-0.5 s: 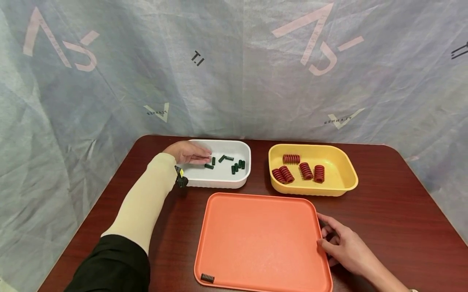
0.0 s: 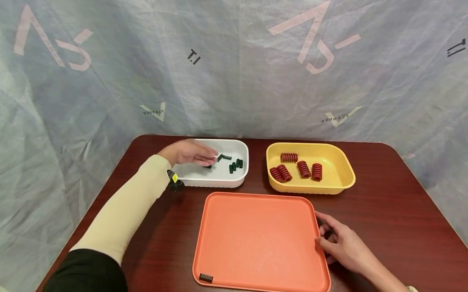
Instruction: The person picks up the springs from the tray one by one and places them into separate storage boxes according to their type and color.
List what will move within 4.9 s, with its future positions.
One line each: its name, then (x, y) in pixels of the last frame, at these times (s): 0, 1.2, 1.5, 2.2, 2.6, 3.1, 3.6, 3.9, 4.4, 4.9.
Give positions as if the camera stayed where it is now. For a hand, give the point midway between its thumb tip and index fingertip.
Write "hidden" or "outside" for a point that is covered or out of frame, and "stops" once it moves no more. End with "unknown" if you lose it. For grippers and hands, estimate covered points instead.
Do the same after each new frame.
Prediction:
small dark green spring: (206, 277) (206, 277) (206, 277) (209, 282) (210, 281) (213, 276) (223, 240) (222, 206) (215, 172) (210, 153)
left hand: (215, 156) (214, 254) (211, 267) (210, 279) (209, 283) (211, 278) (227, 239) (225, 205) (217, 170) (211, 151)

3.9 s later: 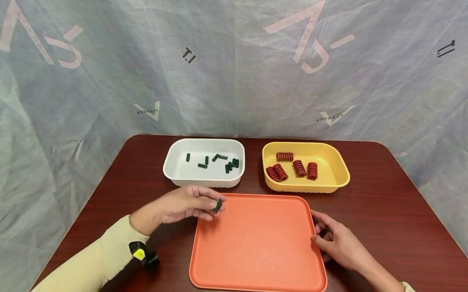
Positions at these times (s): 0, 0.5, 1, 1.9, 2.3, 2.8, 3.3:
small dark green spring: (218, 206) (211, 172) (206, 153) (203, 139) (199, 144) (204, 152) (213, 157)
left hand: (221, 205) (213, 170) (207, 151) (202, 137) (199, 142) (204, 151) (204, 152)

